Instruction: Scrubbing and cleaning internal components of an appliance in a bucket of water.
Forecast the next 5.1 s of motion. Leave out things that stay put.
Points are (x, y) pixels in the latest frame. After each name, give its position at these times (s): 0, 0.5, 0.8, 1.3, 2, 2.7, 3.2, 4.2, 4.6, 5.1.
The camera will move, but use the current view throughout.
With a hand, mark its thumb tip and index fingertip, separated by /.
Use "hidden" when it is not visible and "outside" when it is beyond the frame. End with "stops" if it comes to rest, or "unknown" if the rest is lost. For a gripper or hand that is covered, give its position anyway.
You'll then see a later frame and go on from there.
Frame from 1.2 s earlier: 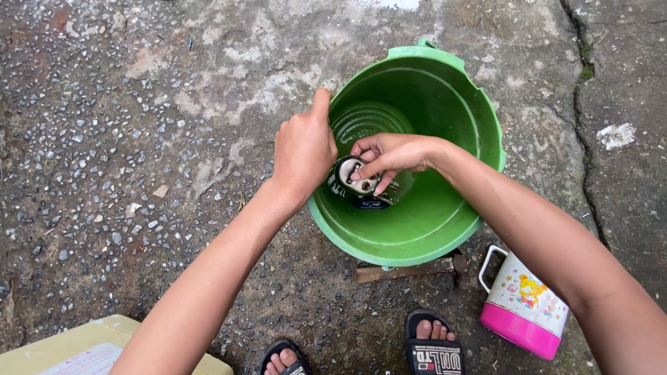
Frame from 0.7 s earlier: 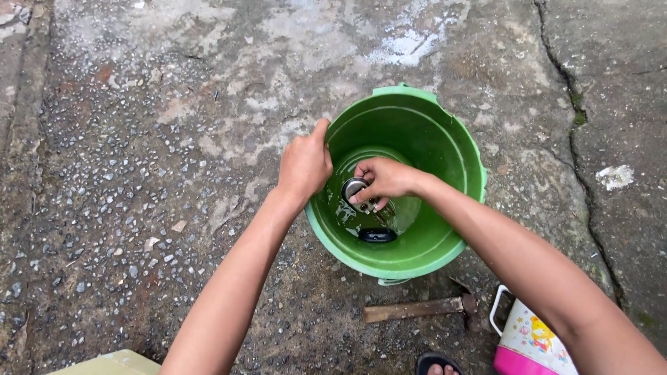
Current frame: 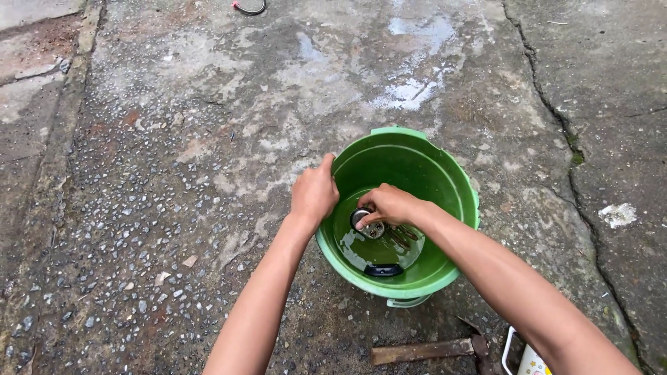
green plastic bucket: (398, 214) (399, 217) (405, 223) (408, 226) (406, 229) (407, 229) (397, 209) (388, 195) (382, 196) (369, 293)
bent heating element with round metal flange: (379, 228) (395, 204) (400, 206) (399, 207) (386, 221) stops
black rubber gasket ring: (384, 270) (384, 270) (384, 270) (384, 270) (387, 266) (387, 268) (382, 262) (395, 306) stops
left hand: (330, 177)/(333, 165) (332, 179)/(336, 166) (333, 186)/(341, 172) (331, 188)/(342, 174) (331, 185)/(342, 174) (333, 183)/(345, 175) (326, 181)/(323, 173) (318, 172)/(316, 174) (314, 184)/(313, 175) (278, 250)/(268, 246)
right hand: (360, 227)/(361, 215) (361, 234)/(365, 217) (366, 238)/(365, 217) (373, 241)/(373, 231) (377, 272)/(385, 262) (386, 276)/(387, 261) (386, 274)/(394, 261) (425, 171)/(426, 155) (432, 182)/(425, 163) (417, 242)/(407, 229)

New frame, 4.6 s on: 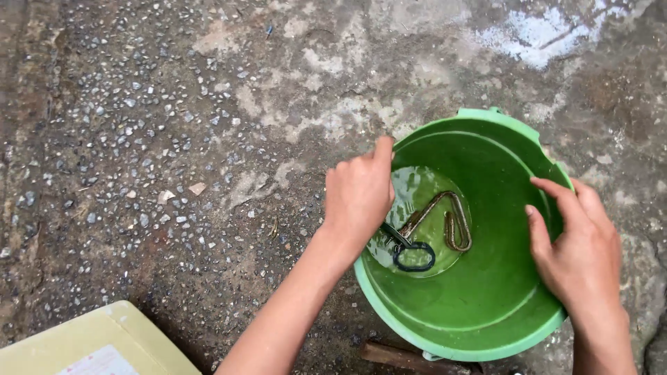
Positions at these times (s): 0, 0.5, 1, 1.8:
green plastic bucket: (466, 235) (407, 367) (450, 301) outside
left hand: (373, 168)/(376, 155) (307, 251)/(296, 247) outside outside
right hand: (536, 215)/(540, 185) (483, 298)/(476, 274) (537, 238)/(535, 218) outside

